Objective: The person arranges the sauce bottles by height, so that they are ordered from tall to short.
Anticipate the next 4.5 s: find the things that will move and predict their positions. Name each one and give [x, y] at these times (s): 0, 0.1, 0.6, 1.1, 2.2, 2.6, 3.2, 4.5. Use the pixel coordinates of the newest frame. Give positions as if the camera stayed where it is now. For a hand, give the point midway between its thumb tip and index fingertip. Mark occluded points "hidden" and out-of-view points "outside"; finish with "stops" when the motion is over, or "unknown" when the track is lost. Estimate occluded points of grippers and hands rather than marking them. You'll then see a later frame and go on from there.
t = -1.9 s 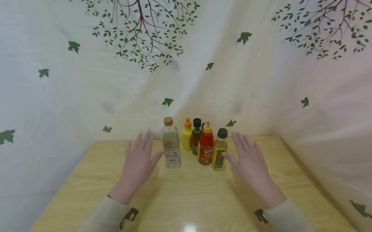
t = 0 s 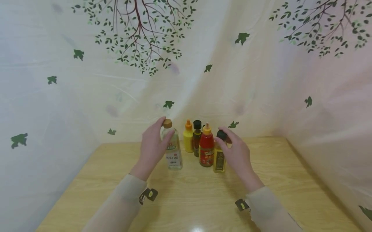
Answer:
tall clear bottle with tan cap: [173, 146] [173, 146] [173, 146] [170, 147] [140, 144] [132, 144] [128, 145] [127, 144]
left hand: [170, 123] [171, 123] [171, 123] [168, 124] [134, 120] [123, 118] [118, 120] [125, 111]

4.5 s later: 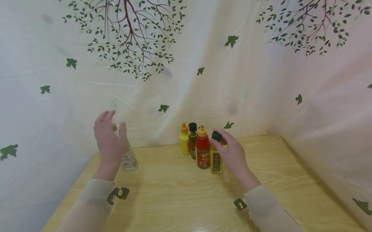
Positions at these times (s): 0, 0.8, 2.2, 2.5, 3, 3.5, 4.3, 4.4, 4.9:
red sauce squeeze bottle: [203, 150] [203, 150] [203, 150] [203, 150] [204, 150] [204, 150] [204, 150] [203, 150] [188, 150]
left hand: [119, 116] [165, 122] [202, 131] [204, 131] [205, 131] [204, 131] [204, 131] [202, 131] [185, 131]

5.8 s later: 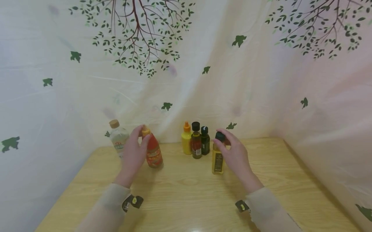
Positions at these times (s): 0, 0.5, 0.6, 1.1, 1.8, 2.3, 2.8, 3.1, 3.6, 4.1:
red sauce squeeze bottle: [152, 149] [145, 150] [145, 150] [144, 150] [144, 151] [143, 150] stops
square yellow oil bottle with dark cap: [218, 155] [218, 155] [218, 155] [218, 155] [218, 155] [216, 155] [216, 156] [216, 156] [211, 155] [195, 149]
left hand: [148, 130] [140, 131] [139, 131] [138, 132] stops
right hand: [215, 135] [215, 135] [215, 135] [215, 135] [215, 135] [215, 135] [215, 136] [216, 136] [211, 134] [193, 129]

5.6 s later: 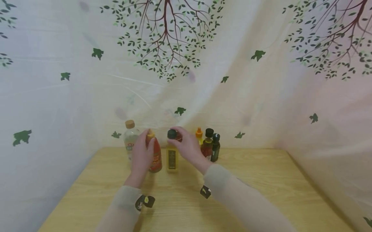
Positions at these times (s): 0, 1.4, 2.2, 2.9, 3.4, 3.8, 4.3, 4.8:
right hand: [170, 134] [164, 134] [184, 129] [205, 129] [209, 130] stops

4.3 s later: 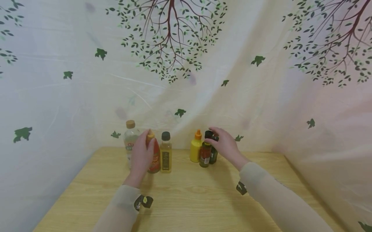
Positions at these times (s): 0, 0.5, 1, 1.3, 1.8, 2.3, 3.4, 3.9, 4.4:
black-capped oil bottle with red label: [206, 150] [206, 150] [205, 150] [205, 150] [204, 150] [194, 153] [179, 155] stops
right hand: [207, 133] [207, 134] [208, 135] [208, 134] [206, 134] [194, 135] [178, 138] [177, 139] [180, 137]

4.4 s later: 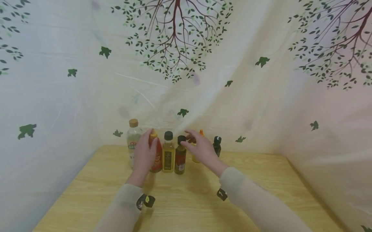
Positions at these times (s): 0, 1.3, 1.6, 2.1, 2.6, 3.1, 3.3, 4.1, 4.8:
yellow mustard squeeze bottle: [198, 148] [198, 148] [198, 148] [197, 148] [196, 147] [195, 147] [195, 148] [196, 150] [189, 161]
right hand: [183, 137] [203, 133] [203, 133] [201, 133] [200, 134] [200, 134] [200, 135] [200, 137] [197, 145]

